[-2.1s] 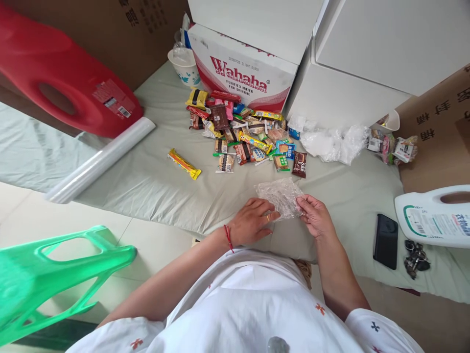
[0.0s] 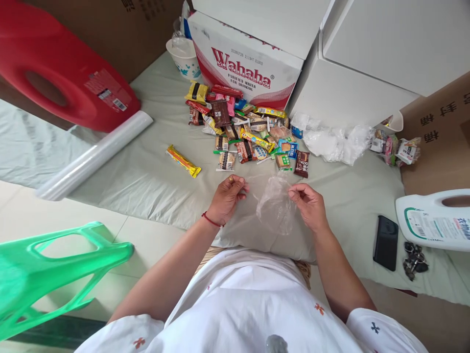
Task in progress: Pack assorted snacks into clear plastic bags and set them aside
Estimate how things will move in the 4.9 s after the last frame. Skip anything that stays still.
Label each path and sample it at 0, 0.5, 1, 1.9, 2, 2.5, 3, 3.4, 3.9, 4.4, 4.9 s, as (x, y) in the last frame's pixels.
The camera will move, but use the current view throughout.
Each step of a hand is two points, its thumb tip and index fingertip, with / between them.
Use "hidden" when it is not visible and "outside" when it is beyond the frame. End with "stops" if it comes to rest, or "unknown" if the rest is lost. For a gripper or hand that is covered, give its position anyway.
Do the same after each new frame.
clear plastic wrap sheet: (275, 204) (275, 203) (276, 214) (254, 211) (252, 209) (253, 214) (253, 208) (254, 207) (253, 213) stops
yellow-orange snack bar: (184, 161) (184, 161) (184, 161) (184, 161) (184, 161) (184, 161) (184, 161) (184, 161) (184, 161) (184, 161) (169, 162)
yellow snack bar with blue label: (257, 140) (257, 140) (257, 140) (257, 140) (257, 140) (257, 140) (252, 137) (258, 98) (239, 113) (187, 101) (164, 151)
red snack bar: (198, 107) (198, 107) (198, 107) (198, 107) (198, 107) (198, 107) (198, 107) (198, 107) (198, 107) (188, 105) (167, 157)
left hand: (247, 179)/(242, 184) (229, 170)/(222, 175) (223, 184)/(217, 188) (167, 235)/(156, 233) (182, 233)/(177, 229) (235, 192)/(239, 174) (233, 190)/(237, 172) (232, 190)/(235, 171) (232, 190)/(234, 172) (231, 190)/(234, 174) (230, 192)/(233, 185)
right hand: (289, 191)/(289, 191) (317, 198)/(320, 200) (347, 182)/(344, 179) (253, 162)/(246, 164) (242, 162)/(236, 165) (255, 193)/(249, 179) (257, 144)/(258, 138) (255, 110)/(264, 113) (236, 119)/(238, 114) (197, 115)/(202, 104) (172, 169)/(181, 159)

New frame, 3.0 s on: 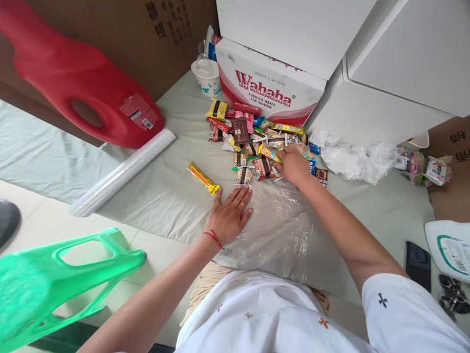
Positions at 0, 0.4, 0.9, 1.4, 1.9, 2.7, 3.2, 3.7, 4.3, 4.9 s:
yellow-orange snack bar: (203, 178) (203, 178) (203, 178) (203, 178) (189, 179) (263, 225) (266, 230) (262, 224) (287, 221) (255, 228)
yellow snack bar with blue label: (270, 154) (278, 116) (258, 130) (207, 119) (184, 168) (267, 214) (263, 207) (260, 210) (285, 204) (255, 216)
red snack bar: (219, 125) (219, 125) (219, 125) (208, 122) (188, 174) (258, 218) (264, 220) (262, 217) (290, 213) (256, 224)
left hand: (251, 210)/(255, 190) (250, 209)/(254, 189) (250, 209)/(252, 190) (250, 210)/(252, 192) (248, 211)/(250, 202) (243, 205)/(249, 189) stops
right hand: (275, 162)/(275, 154) (275, 128)/(283, 130) (255, 136)/(256, 131) (217, 131)/(222, 121) (192, 186)/(200, 175) (269, 229)/(269, 210) (269, 233)/(268, 207) (268, 232)/(265, 208) (287, 226)/(284, 206) (256, 231)/(258, 207)

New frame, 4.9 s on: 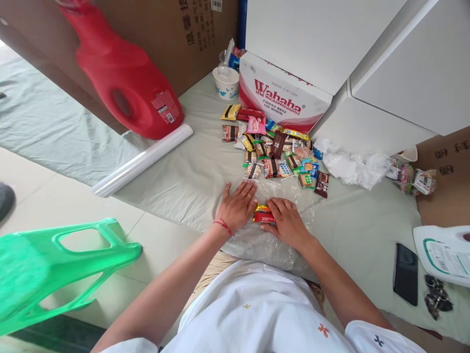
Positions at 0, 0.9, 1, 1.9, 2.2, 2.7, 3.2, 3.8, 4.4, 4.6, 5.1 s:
clear plastic wrap sheet: (273, 228) (270, 222) (270, 224) (273, 229) (271, 229) (259, 219) (259, 212) (261, 210) (270, 208) stops
red snack bar: (264, 216) (273, 214) (273, 214) (272, 216) (272, 216) (263, 211) (262, 209) (262, 210) (257, 210) (256, 211) (261, 210)
left hand: (257, 199)/(259, 186) (252, 197)/(255, 175) (254, 197)/(262, 171) (250, 233)/(264, 226) (250, 232)/(264, 225) (242, 236)/(248, 209) (237, 216)/(236, 224) (243, 202)/(241, 207) (240, 209)/(234, 207) (240, 208)/(236, 216) (253, 211)/(261, 208)
right hand: (264, 223)/(266, 202) (276, 191)/(274, 192) (276, 194)/(275, 195) (291, 258)/(283, 252) (297, 238)/(290, 237) (277, 202)/(275, 201) (277, 202)/(275, 202) (279, 201)/(276, 202) (260, 211)/(254, 205) (261, 212)/(256, 206) (263, 212)/(260, 201)

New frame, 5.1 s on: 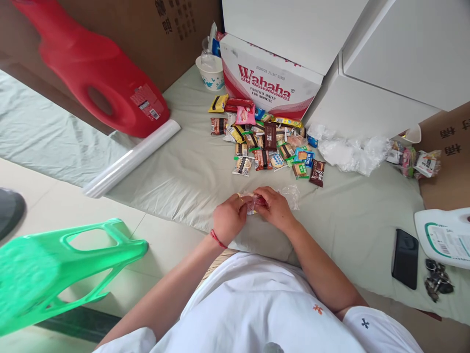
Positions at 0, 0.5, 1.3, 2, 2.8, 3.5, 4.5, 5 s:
clear plastic wrap sheet: (263, 201) (274, 201) (272, 199) (257, 198) (258, 203) (245, 203) (264, 220) (409, 169)
yellow-orange snack bar: (258, 207) (267, 208) (270, 207) (267, 206) (263, 205) (246, 202) (259, 223) (402, 172)
yellow snack bar with blue label: (255, 196) (263, 194) (265, 193) (262, 194) (259, 194) (246, 198) (269, 215) (411, 164)
red snack bar: (253, 203) (268, 200) (271, 199) (267, 199) (261, 199) hidden (264, 214) (407, 168)
left hand: (244, 205)/(253, 200) (254, 206)/(258, 198) (256, 207)/(260, 201) (252, 209)/(251, 191) (257, 223)/(261, 201) (250, 204)/(250, 192) (266, 195)/(260, 192) (225, 206)/(222, 201)
right hand: (255, 205)/(252, 193) (300, 190)/(304, 181) (289, 184)/(291, 190) (251, 208)/(246, 211) (267, 232)/(257, 221) (255, 200)/(247, 191) (258, 230)/(263, 215) (399, 169)/(408, 172)

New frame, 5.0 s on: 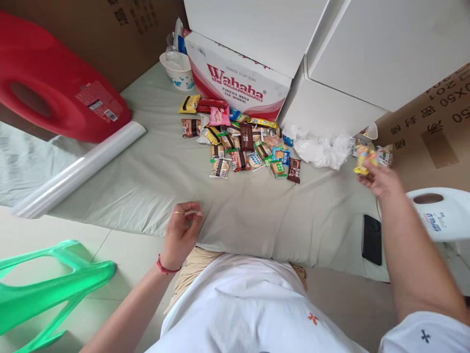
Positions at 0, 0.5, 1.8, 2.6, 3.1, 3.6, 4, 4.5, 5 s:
clear plastic wrap sheet: (366, 162) (366, 149) stops
clear plastic wrap sheet: hidden (342, 148) (244, 193) (250, 197) (248, 198) (242, 203) (243, 205) (250, 207) (250, 212)
left hand: (201, 212)/(199, 207) (207, 214)/(211, 213) (240, 199)/(237, 201) (255, 203)/(251, 207) (227, 199)/(220, 202) (249, 202)/(246, 208) (251, 202)/(247, 211) (238, 204)/(235, 211) (247, 218)/(242, 223)
right hand: (360, 162)/(367, 164) (335, 157)/(334, 156) (308, 156)/(311, 159) (254, 200)/(252, 198) (272, 196)/(271, 195) (256, 220)/(252, 216) (252, 209)/(252, 209) (270, 204)/(273, 202) (265, 204)/(259, 195)

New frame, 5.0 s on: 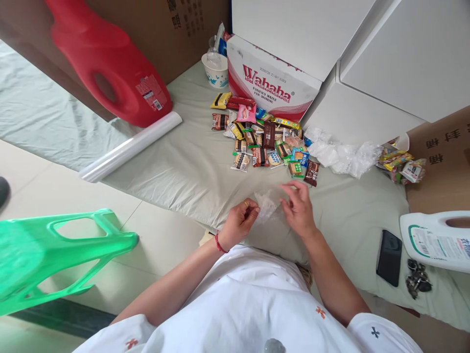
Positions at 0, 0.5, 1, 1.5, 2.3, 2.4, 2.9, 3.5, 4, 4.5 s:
clear plastic wrap sheet: (265, 205) (268, 205) (267, 208) (268, 211) (269, 213) (270, 214) (267, 207) (264, 203) (263, 188) (264, 189)
left hand: (262, 210)/(256, 214) (250, 202)/(245, 208) (252, 198)/(248, 205) (256, 199)/(249, 207) (257, 199)/(256, 202) (255, 199)/(254, 203) (241, 190)/(234, 196) (235, 184)/(233, 182) (258, 180)/(259, 190) (240, 173)/(244, 183)
right hand: (280, 199)/(276, 191) (292, 195)/(287, 194) (288, 200)/(282, 199) (288, 204)/(281, 204) (291, 206)/(284, 205) (293, 206)/(286, 205) (301, 205)/(296, 204) (297, 193)/(297, 199) (309, 188)/(299, 181) (283, 197)/(282, 200)

